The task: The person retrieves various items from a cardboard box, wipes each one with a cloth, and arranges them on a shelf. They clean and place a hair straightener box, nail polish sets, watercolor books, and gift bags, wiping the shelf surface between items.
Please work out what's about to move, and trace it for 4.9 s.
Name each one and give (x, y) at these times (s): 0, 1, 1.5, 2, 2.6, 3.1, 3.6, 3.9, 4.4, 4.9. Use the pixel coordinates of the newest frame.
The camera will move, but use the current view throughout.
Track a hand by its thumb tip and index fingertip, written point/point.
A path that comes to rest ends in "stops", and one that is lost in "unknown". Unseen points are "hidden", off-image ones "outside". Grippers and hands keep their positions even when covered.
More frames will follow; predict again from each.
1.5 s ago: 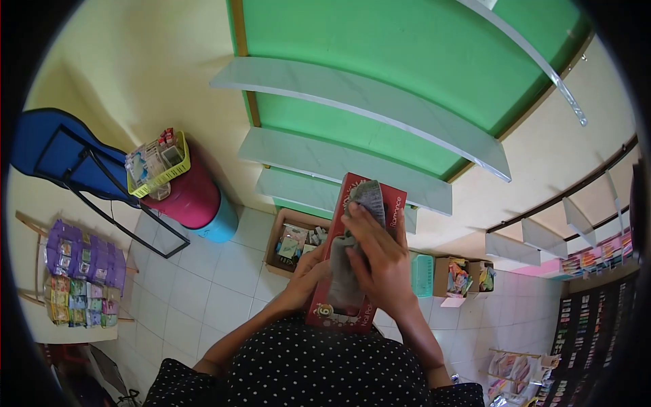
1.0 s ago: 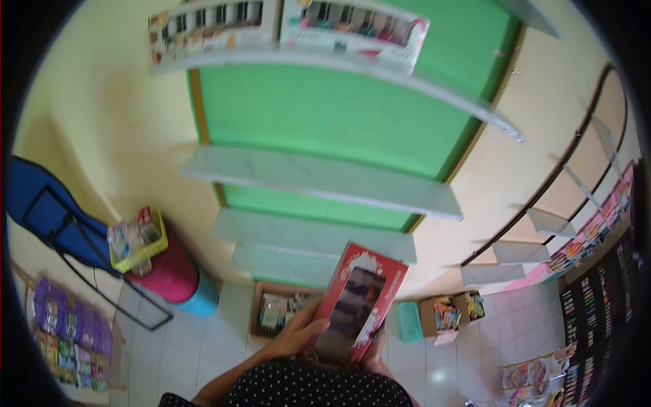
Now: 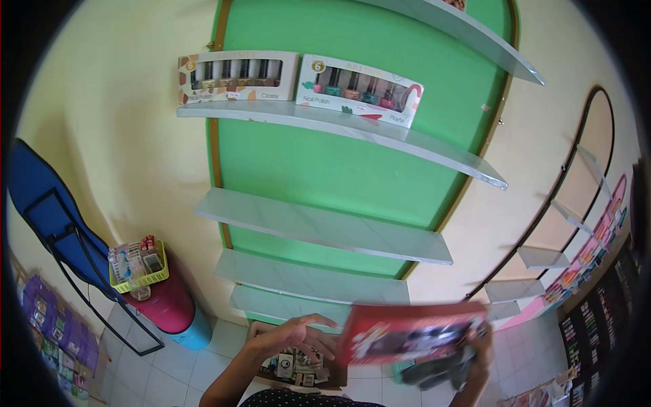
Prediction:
red nail polish set box: (412, 334) (468, 131) (462, 127) (463, 127) (463, 127) (465, 131) (468, 135) (500, 138) (431, 317) (346, 337)
gray cleaning cloth: (439, 370) (501, 204) (489, 203) (489, 204) (502, 185) (424, 355) (412, 392) (404, 387) (402, 370) (349, 385)
left hand: (312, 319)/(334, 329) (256, 335)/(264, 332) (260, 335)/(270, 333) (263, 337)/(272, 334) (275, 330)/(278, 316) (459, 126)/(459, 103) (475, 122)/(459, 113) (506, 123)/(489, 120) (425, 307)/(417, 301) (316, 325)/(331, 309)
right hand: (467, 333)/(475, 316) (499, 153)/(501, 149) (490, 147)/(493, 143) (490, 147)/(493, 144) (523, 150)/(527, 147) (455, 345)/(462, 339) (429, 388)/(436, 384) (427, 380)/(433, 374) (430, 342)/(438, 333) (347, 357)/(360, 343)

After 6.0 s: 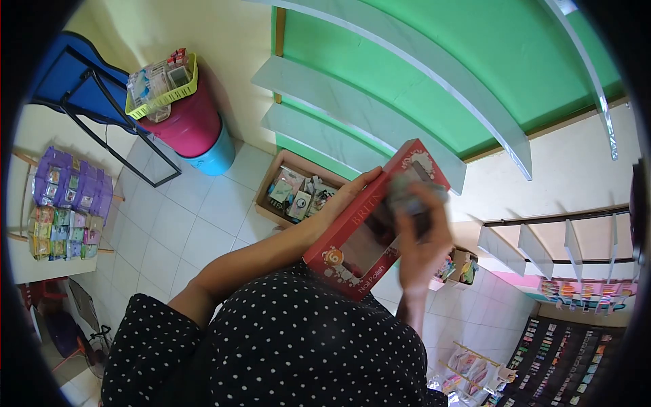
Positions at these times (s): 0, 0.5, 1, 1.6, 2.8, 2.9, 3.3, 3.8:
red nail polish set box: (374, 221) (369, 225) (378, 226) (379, 227) (390, 236) (395, 232) (520, 192) hidden
gray cleaning cloth: (411, 199) (424, 185) (404, 224) (459, 238) (445, 267) (440, 268) (506, 258) (599, 186)
left hand: (378, 171)/(404, 186) (372, 176)/(399, 192) (370, 179)/(396, 193) (371, 180)/(394, 196) (394, 191)/(415, 219) (391, 192)/(415, 223) (369, 158)/(418, 190) (307, 145)/(348, 153)
right hand: (406, 217)/(415, 194) (413, 205)/(423, 168) (383, 263)/(384, 232) (468, 253)/(468, 214) (437, 224)/(444, 208) (444, 221)/(447, 208) (567, 225)/(564, 211) unknown

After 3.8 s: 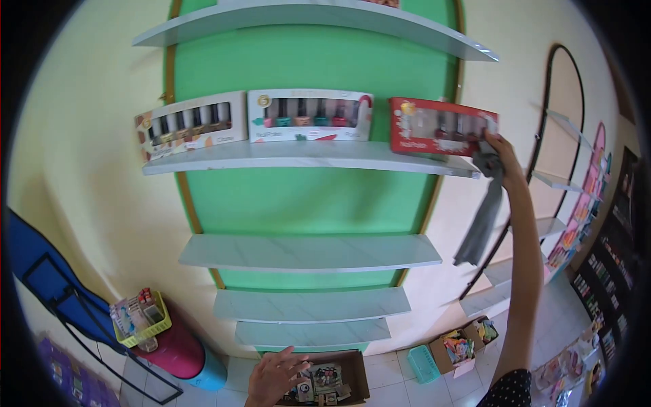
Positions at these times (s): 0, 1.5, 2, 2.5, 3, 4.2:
red nail polish set box: (444, 128) (416, 126) (414, 125) (412, 125) (422, 125) (422, 125)
gray cleaning cloth: (483, 209) (475, 206) (472, 202) (470, 207) (475, 220) (225, 214)
left hand: (266, 359)/(295, 350) (280, 364)/(303, 354) (296, 371)/(317, 361) unknown
right hand: (486, 130)/(481, 137) (459, 148)/(464, 142) (457, 149)/(465, 141) (458, 149)/(466, 147) (461, 152)/(462, 146) (199, 179)/(183, 151)

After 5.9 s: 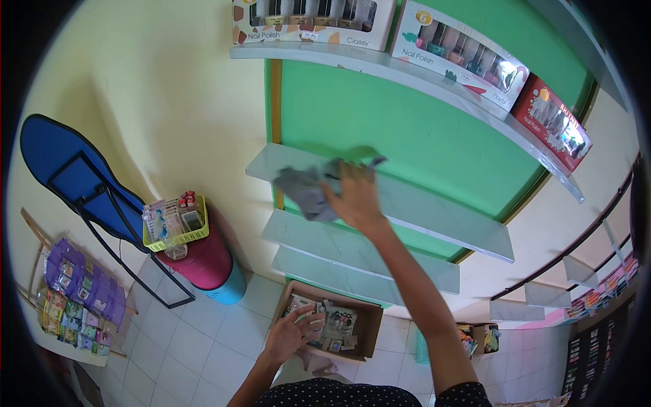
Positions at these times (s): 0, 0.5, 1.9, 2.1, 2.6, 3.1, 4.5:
gray cleaning cloth: (317, 188) (382, 214) (306, 370) (308, 364) (310, 358) (317, 354) (316, 352)
left hand: (288, 314)/(312, 308) (277, 310)/(294, 304) (312, 332)/(311, 324) (315, 329)/(314, 320) (317, 336)/(319, 330) (296, 315)/(303, 309) (345, 327)/(348, 321)
right hand: (324, 185)/(346, 161) (393, 220)/(391, 189) (308, 375)/(308, 371) (309, 368)/(309, 364) (309, 361)/(310, 358) (318, 357)/(317, 352) (317, 354)/(316, 350)

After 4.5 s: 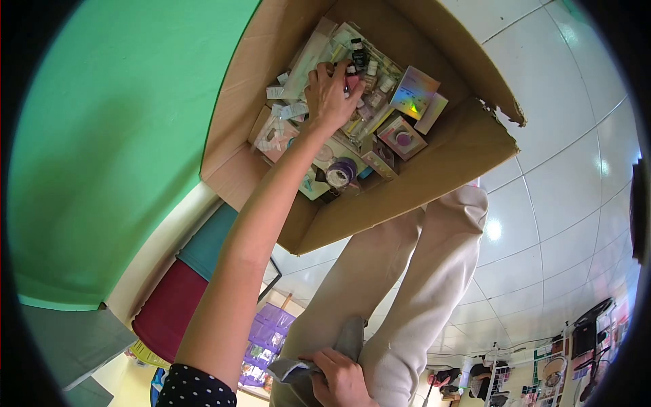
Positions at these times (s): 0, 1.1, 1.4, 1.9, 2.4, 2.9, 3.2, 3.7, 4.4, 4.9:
gray cleaning cloth: (323, 356) (399, 108) (408, 115) (414, 117) (415, 119) (375, 76) (361, 173) hidden hidden hidden
yellow dinosaur watercolor book: hidden hidden hidden hidden (287, 59) (270, 113) (271, 218) hidden hidden hidden
stack of watercolor books: hidden (328, 65) (327, 64) (313, 58) (261, 54) (249, 100) (245, 178) hidden hidden hidden
left hand: (361, 83)/(348, 63) (312, 78)/(309, 59) (315, 83)/(312, 63) (303, 68)/(285, 55) (268, 83)/(236, 78) (242, 148)/(204, 141) (224, 254)/(174, 223) unknown
right hand: (322, 373)/(315, 360) (378, 87)/(381, 58) (387, 83)/(398, 61) (392, 89)/(403, 75) (386, 87)/(402, 75) (367, 83)/(379, 49) (347, 190)/(346, 138) unknown

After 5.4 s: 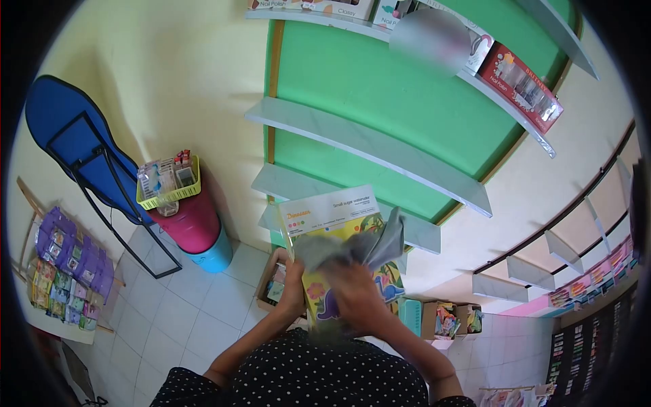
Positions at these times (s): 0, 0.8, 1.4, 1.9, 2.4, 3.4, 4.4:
gray cleaning cloth: (356, 249) (422, 251) (323, 233) (317, 226) (355, 309) hidden hidden
yellow dinosaur watercolor book: (341, 259) (342, 276) (348, 280) (341, 270) (342, 260) hidden hidden
left hand: (295, 250)/(318, 246) (304, 251)/(323, 252) (309, 256)/(325, 260) (300, 249)/(319, 250) (309, 243)/(316, 249) (365, 243)/(366, 237) unknown
right hand: (339, 290)/(325, 267) (445, 235)/(439, 206) (328, 263)/(326, 239) (328, 268)/(317, 242) (355, 300)/(373, 293) unknown

